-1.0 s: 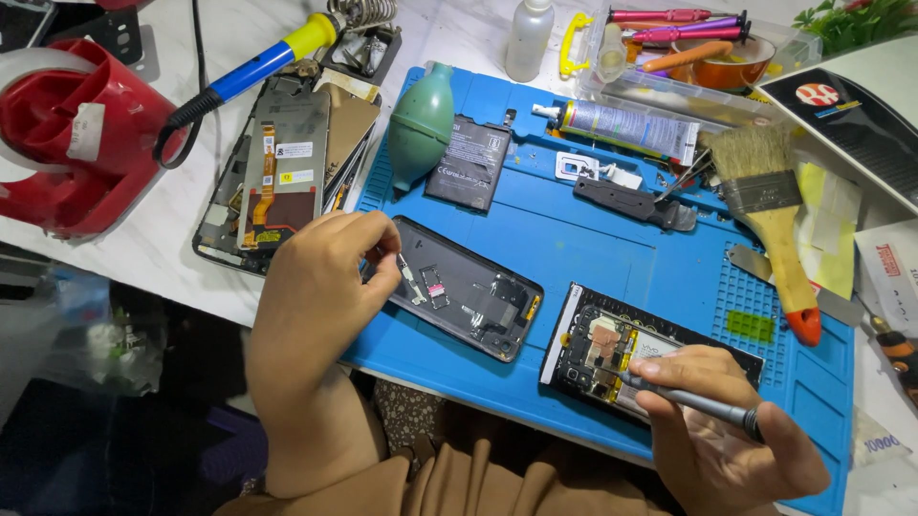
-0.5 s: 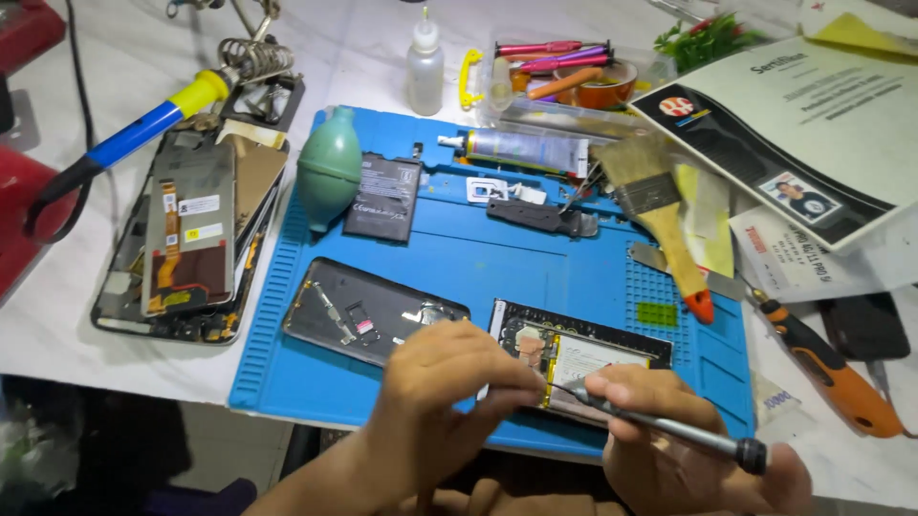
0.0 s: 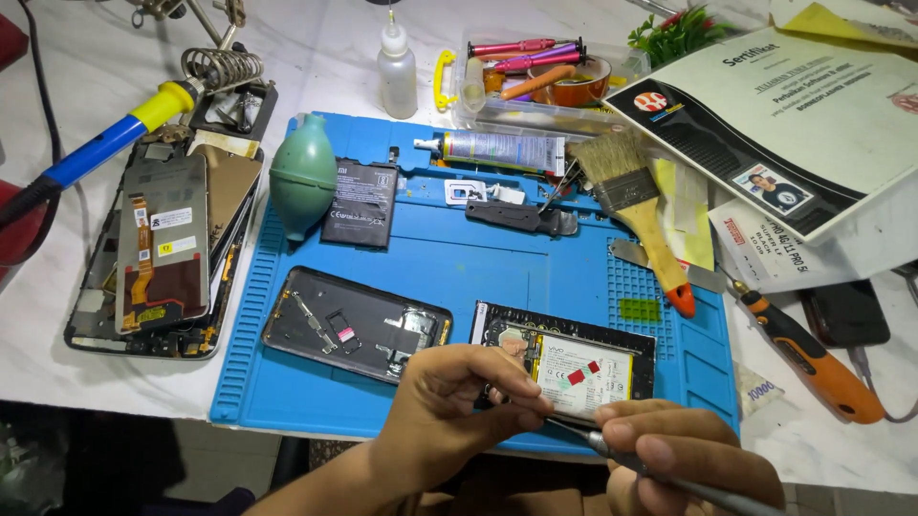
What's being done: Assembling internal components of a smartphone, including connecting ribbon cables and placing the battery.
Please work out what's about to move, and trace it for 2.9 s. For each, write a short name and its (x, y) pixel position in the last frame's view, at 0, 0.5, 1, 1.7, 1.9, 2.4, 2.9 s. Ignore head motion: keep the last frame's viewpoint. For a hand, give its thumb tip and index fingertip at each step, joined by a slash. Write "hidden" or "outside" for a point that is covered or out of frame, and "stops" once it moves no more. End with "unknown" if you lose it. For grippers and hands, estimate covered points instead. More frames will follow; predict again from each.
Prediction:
gray metal precision screwdriver: (680, 479) (700, 469) (679, 423) (700, 457) (701, 457) (696, 455) (684, 445)
left hand: (539, 420)/(529, 393) (535, 408)/(534, 399) (537, 397)/(521, 395) (539, 404)/(528, 389) (540, 408)/(531, 389) (535, 403)/(525, 389) (536, 397)/(526, 369)
right hand: (650, 483)/(651, 441) (624, 450)/(647, 419) (819, 429)/(639, 400) (619, 442)/(656, 437) (615, 437)/(656, 432) (618, 436)/(639, 429) (626, 421)/(660, 414)

